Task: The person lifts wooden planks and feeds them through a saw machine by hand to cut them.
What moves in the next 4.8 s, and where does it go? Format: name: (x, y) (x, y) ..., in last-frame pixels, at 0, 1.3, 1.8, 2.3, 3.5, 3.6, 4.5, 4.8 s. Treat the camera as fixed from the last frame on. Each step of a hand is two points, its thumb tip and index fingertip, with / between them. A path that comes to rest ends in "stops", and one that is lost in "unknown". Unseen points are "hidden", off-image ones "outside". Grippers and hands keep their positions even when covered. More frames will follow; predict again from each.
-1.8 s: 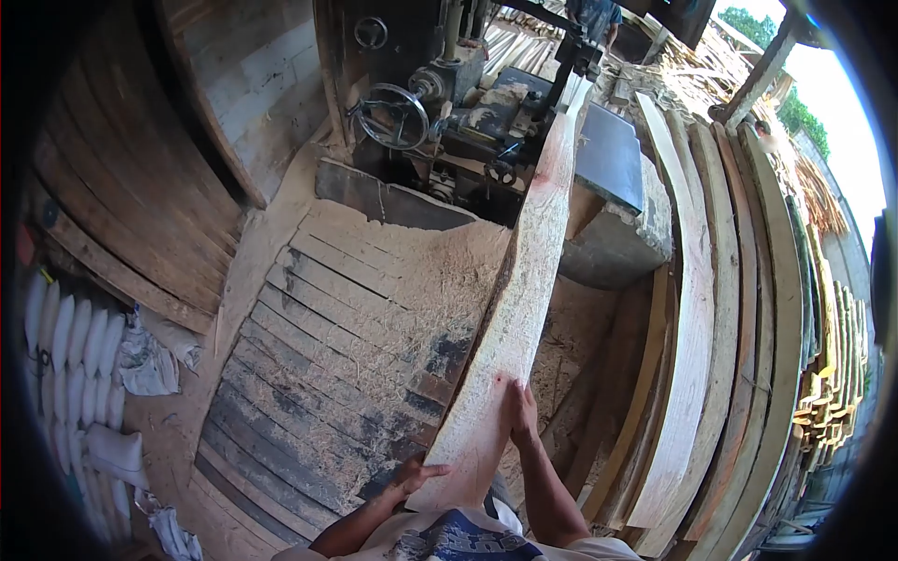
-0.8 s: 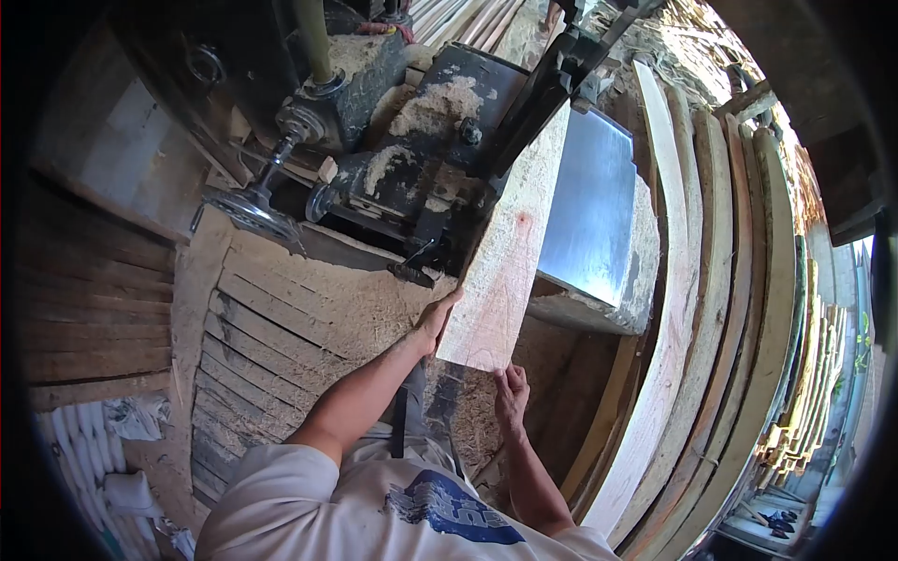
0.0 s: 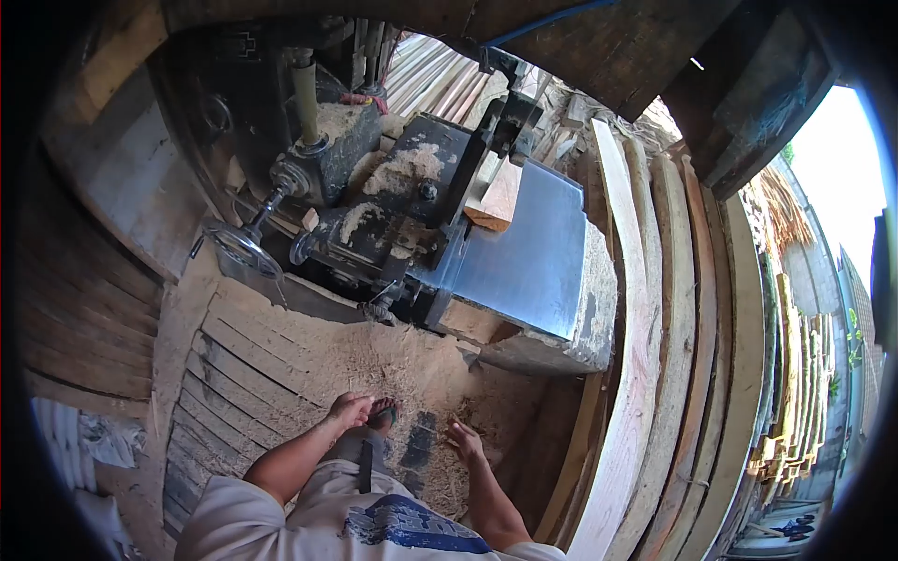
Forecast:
long pale wooden plank: (497, 189) (425, 443) outside outside hidden hidden hidden hidden
left hand: (372, 400)/(367, 406) outside outside unknown
right hand: (454, 424)/(452, 419) outside/(394, 547) outside outside unknown

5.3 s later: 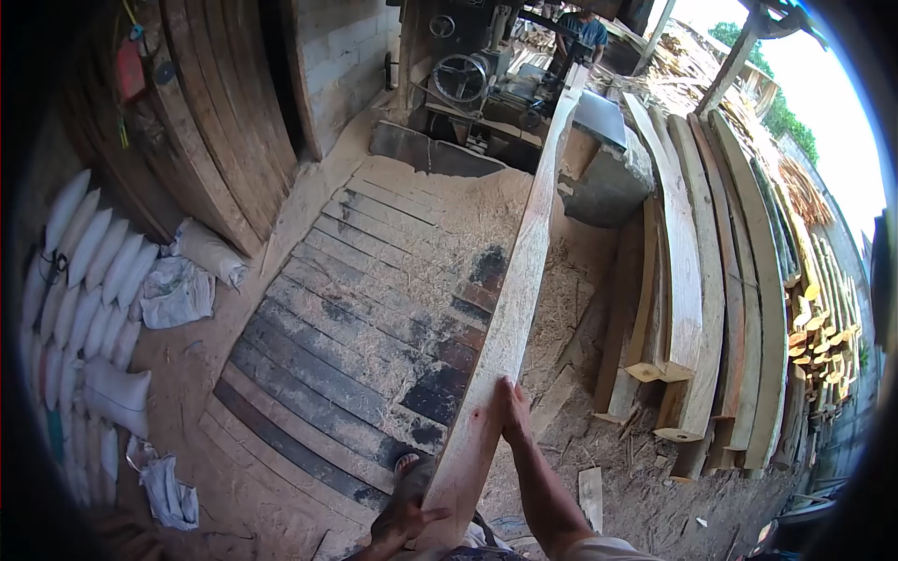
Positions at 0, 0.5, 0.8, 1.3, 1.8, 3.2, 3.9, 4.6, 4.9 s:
long pale wooden plank: (525, 269) (556, 148) (562, 119) (568, 89) (572, 68) (598, 63) (572, 133) (570, 257) (526, 347)
left hand: (455, 513)/(446, 494) (505, 341)/(496, 344) (530, 255)/(521, 261) (552, 168)/(543, 170) (562, 119)/(559, 126) (524, 172)/(516, 176) (420, 268)/(416, 277) (442, 427)/(432, 436) (452, 548)/(457, 526)
right hand: (510, 378)/(502, 375) (546, 236)/(539, 240) (555, 186)/(550, 191) (566, 133)/(563, 137) (567, 132)/(568, 134) (594, 246)/(593, 254) (564, 172)/(584, 170) (532, 423)/(564, 399) (463, 541)/(481, 526)

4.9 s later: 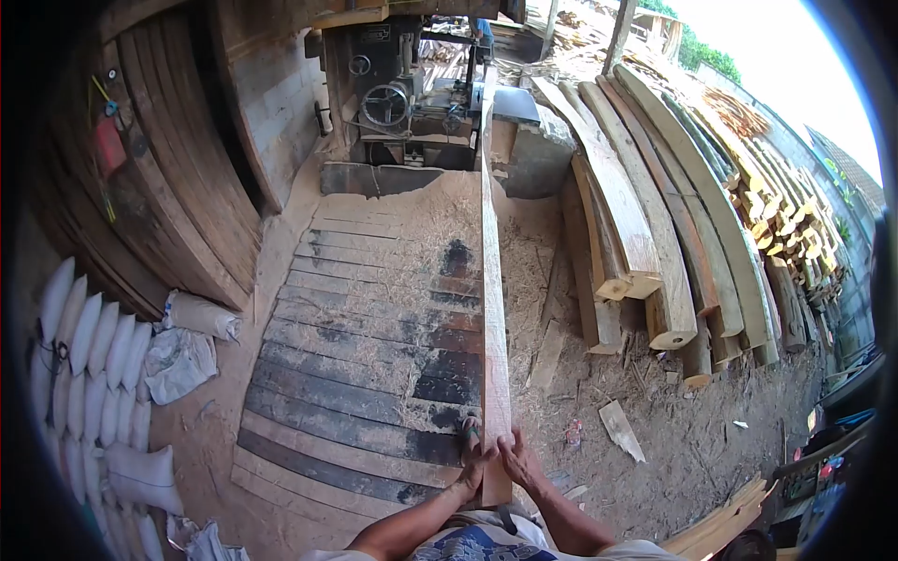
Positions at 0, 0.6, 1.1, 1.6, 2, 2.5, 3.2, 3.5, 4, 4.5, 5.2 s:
long pale wooden plank: (492, 273) (460, 466) (457, 534) (467, 435) (467, 333) (471, 208) (473, 140) (472, 119) (474, 97) (477, 96) (478, 83)
left hand: (493, 456)/(491, 442) outside outside outside outside/(474, 558) (481, 404)/(477, 402) (472, 229)/(473, 234) (471, 182)/(473, 188) (473, 135)/(477, 141) (466, 115)/(470, 124) (432, 168)/(426, 175)
right hand: (499, 440)/(512, 430) outside/(459, 547) outside (472, 541)/(467, 526) (473, 439)/(469, 429) (474, 277)/(471, 278) (473, 166)/(475, 170) (473, 134)/(475, 139) (480, 134)/(480, 134) (477, 110)/(479, 111) (506, 183)/(506, 188)

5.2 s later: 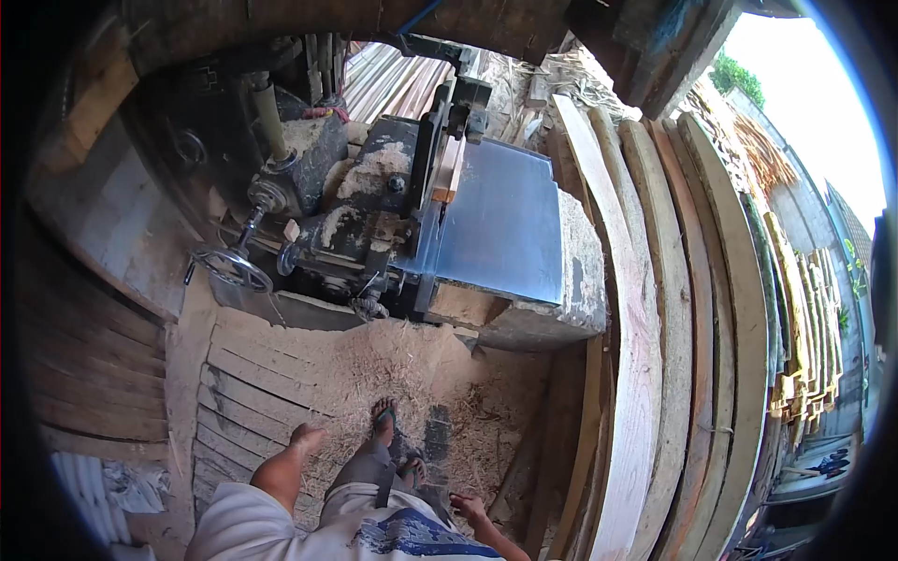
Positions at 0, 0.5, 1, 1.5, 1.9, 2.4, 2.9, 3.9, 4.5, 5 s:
left hand: (326, 431)/(319, 437) (394, 523)/(384, 514) (324, 548)/(316, 547) outside (357, 557)/(350, 558) (370, 560)/outside (361, 545)/(356, 547) (371, 546)/(363, 545) (373, 551)/(367, 551) (365, 554)/(357, 552)
right hand: (451, 496)/(450, 493) (492, 458)/(495, 451) (520, 440)/(541, 429) (515, 513)/(542, 498) (588, 517)/(610, 508) (597, 518)/(613, 515) (548, 525)/(564, 521) (538, 511)/(553, 506) (542, 484)/(557, 477) (556, 443)/(571, 436)

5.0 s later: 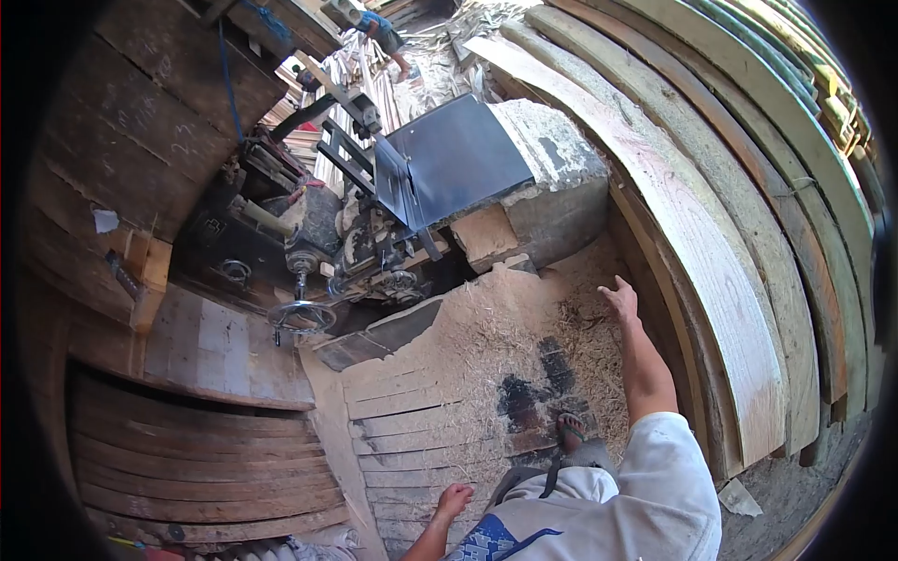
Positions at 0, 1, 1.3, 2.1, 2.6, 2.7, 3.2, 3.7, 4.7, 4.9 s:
long pale wooden plank: hidden (416, 148) (452, 222) outside hidden hidden hidden hidden outside outside
left hand: (473, 487)/(470, 491) (491, 539)/(494, 541) (484, 553)/(485, 554) outside unknown
right hand: (600, 290)/(619, 277) (502, 214)/(521, 194) (535, 346)/(549, 309) outside outside unknown

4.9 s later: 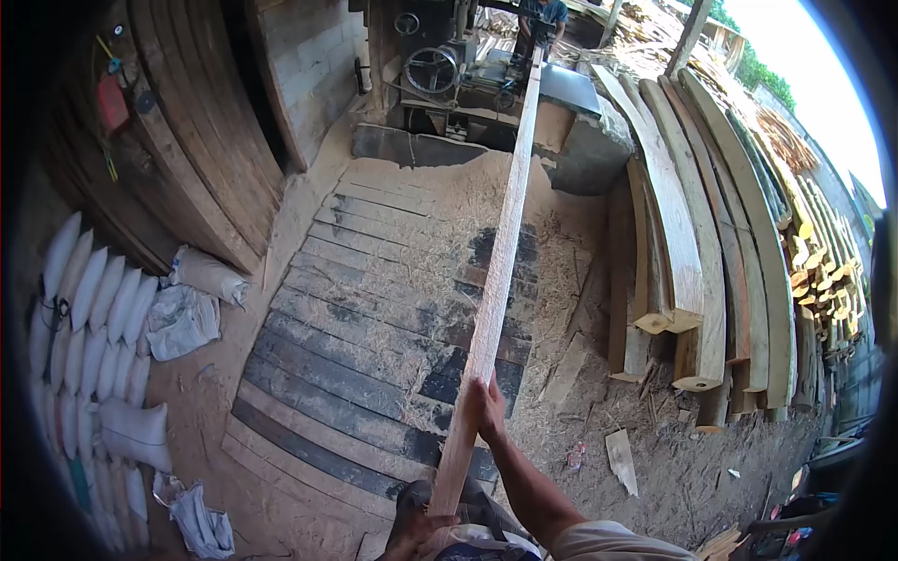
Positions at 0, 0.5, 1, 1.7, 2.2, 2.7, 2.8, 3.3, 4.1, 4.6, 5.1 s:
long pale wooden plank: (502, 255) (525, 130) (534, 80) (535, 53) (556, 47) (556, 47) (556, 47) (556, 47) (556, 47) hidden hidden
left hand: (456, 521)/(438, 495) (501, 324)/(491, 317) (527, 188)/(516, 196) (534, 95)/(533, 103) (552, 115)/(546, 122) (504, 150)/(494, 151) (508, 154)/(498, 154) (593, 186)/(585, 186) (656, 201)/(647, 201) (611, 214)/(598, 215) (658, 220)/(647, 221)
right hand: (480, 381)/(485, 367) (514, 221)/(516, 220) (530, 139)/(529, 145) (534, 108)/(535, 109) (532, 92)/(528, 96) (590, 233)/(586, 241) (600, 225)/(595, 229) (600, 254)/(595, 256) (705, 306)/(690, 323) (708, 302)/(690, 306) (709, 304)/(693, 308)

